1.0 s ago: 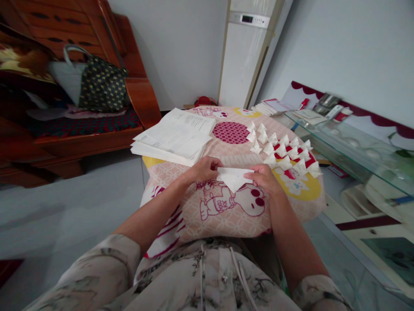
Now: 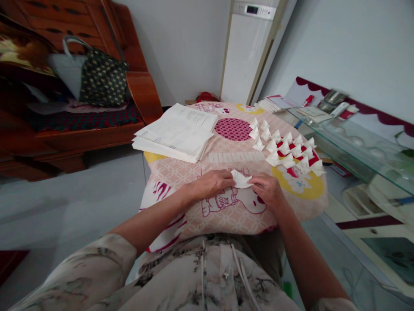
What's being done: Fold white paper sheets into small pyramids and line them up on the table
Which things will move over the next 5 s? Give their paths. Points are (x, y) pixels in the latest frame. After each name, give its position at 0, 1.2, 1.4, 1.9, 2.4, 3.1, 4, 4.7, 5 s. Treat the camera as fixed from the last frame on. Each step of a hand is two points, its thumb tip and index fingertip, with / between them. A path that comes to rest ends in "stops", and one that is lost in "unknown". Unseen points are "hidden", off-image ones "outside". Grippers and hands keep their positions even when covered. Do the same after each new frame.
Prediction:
left hand: (227, 186)/(234, 187) (224, 178)/(223, 181) (224, 177)/(223, 180) (224, 178)/(220, 180) (224, 178)/(219, 179) (223, 178)/(218, 179) (227, 186)/(238, 185) (224, 185)/(234, 188) (223, 185)/(236, 187)
right hand: (252, 183)/(247, 184) (244, 182)/(246, 187) (244, 182)/(247, 186) (244, 182)/(247, 186) (243, 182)/(247, 185) (244, 182)/(246, 184) (244, 178)/(240, 179) (248, 185)/(246, 185) (256, 183)/(254, 183)

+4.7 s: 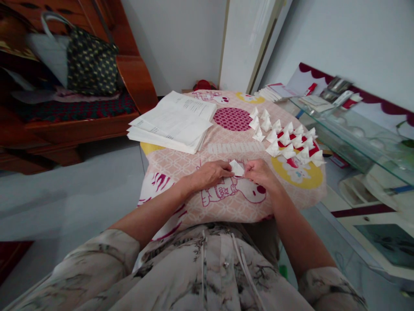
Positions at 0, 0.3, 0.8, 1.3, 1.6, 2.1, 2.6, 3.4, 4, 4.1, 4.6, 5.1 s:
small folded white paper: (237, 168) (239, 169) (236, 168) (231, 168) (229, 168) (230, 169) (235, 132) (233, 138) stops
left hand: (223, 176)/(234, 179) (222, 176)/(236, 177) (231, 169)/(232, 169) (218, 171)/(225, 168) (208, 164)/(217, 160) (223, 139)/(228, 136) (232, 131)/(235, 125) (230, 130)/(228, 136) (232, 138)/(232, 134) (232, 137)/(231, 135) (232, 136)/(230, 135) (232, 138)/(229, 137)
right hand: (247, 175)/(246, 176) (255, 173)/(254, 173) (239, 173)/(237, 173) (237, 173)/(237, 173) (238, 171)/(237, 172) (235, 168)/(231, 162) (241, 134)/(241, 131) (236, 137)/(234, 142) (236, 137)/(235, 144) (236, 136)/(234, 143) (235, 137)/(234, 144) (235, 140)/(233, 145)

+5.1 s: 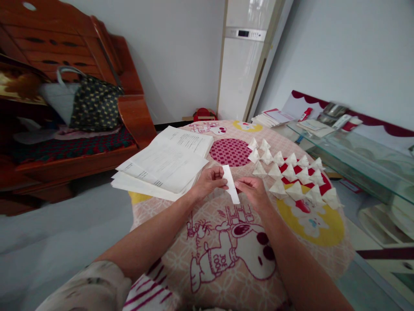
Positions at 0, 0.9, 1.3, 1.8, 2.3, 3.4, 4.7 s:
small folded white paper: (231, 184) (233, 187) (235, 198) (233, 183) (234, 184) (236, 191) (236, 194)
left hand: (231, 183)/(227, 179) (232, 184)/(231, 178) (234, 187)/(242, 180) (230, 175)/(228, 181) (232, 178)/(228, 184) (240, 186)/(239, 184) (234, 189)/(234, 190)
right hand: (234, 183)/(233, 188) (236, 188)/(240, 192) (234, 191)/(230, 189) (240, 181)/(236, 178) (240, 184)/(240, 179) (241, 178)/(240, 185) (237, 185)/(241, 189)

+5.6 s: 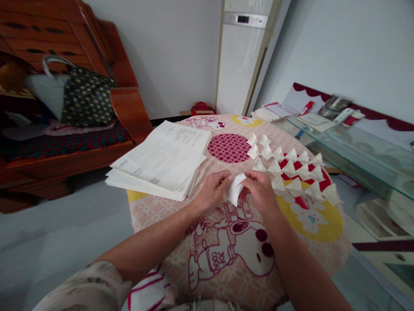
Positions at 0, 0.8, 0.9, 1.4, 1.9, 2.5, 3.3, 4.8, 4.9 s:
small folded white paper: (236, 189) (233, 191) (232, 192) (235, 177) (230, 184) (232, 183) (235, 185) (236, 189) (236, 189)
left hand: (235, 176)/(228, 189) (237, 177)/(227, 189) (238, 177)/(230, 189) (230, 172)/(225, 179) (228, 175)/(222, 181) (232, 179)/(229, 175) (241, 186)/(236, 176) (233, 178)/(235, 178) (233, 179)/(236, 178)
right hand: (238, 180)/(240, 183) (239, 175)/(242, 184) (237, 176)/(242, 185) (247, 169)/(248, 177) (239, 177)/(236, 172) (239, 179)/(237, 182) (241, 177)/(240, 182) (238, 183)/(242, 189) (237, 183)/(241, 188)

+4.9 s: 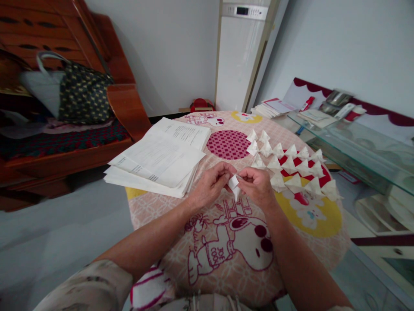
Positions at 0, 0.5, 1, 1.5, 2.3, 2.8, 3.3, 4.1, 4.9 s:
small folded white paper: (235, 186) (234, 185) (233, 188) (233, 183) (236, 175) (227, 173) (231, 179) (231, 181) (226, 175)
left hand: (232, 175)/(235, 175) (234, 174)/(235, 176) (236, 176)/(229, 184) (234, 174)/(230, 180) (229, 170)/(228, 164) (232, 178)/(232, 163) (234, 175)/(238, 174) (235, 173)/(236, 181) (222, 162)/(227, 172)
right hand: (236, 180)/(241, 185) (237, 173)/(241, 185) (235, 176)/(238, 185) (238, 176)/(237, 184) (241, 171)/(242, 180) (235, 180)/(242, 189) (236, 176)/(238, 183) (235, 176)/(237, 184) (232, 175)/(234, 181)

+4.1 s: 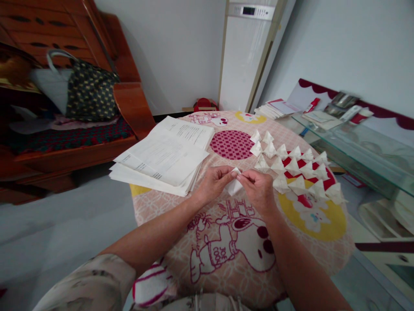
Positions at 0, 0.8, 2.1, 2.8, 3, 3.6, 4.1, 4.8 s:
small folded white paper: (235, 181) (230, 175) (232, 181) (240, 174) (239, 174) (239, 174) (240, 170) (231, 174)
left hand: (239, 173)/(239, 181) (227, 162)/(231, 172) (235, 171)/(234, 181) (235, 170)/(228, 176) (233, 168)/(227, 176) (241, 179)/(232, 186) (237, 178)/(230, 184) (230, 167)/(221, 177)
right hand: (239, 176)/(240, 184) (236, 175)/(237, 181) (236, 177)/(238, 184) (247, 171)/(247, 174) (246, 171)/(246, 175) (248, 169)/(247, 176) (247, 169)/(248, 175) (235, 179)/(237, 187)

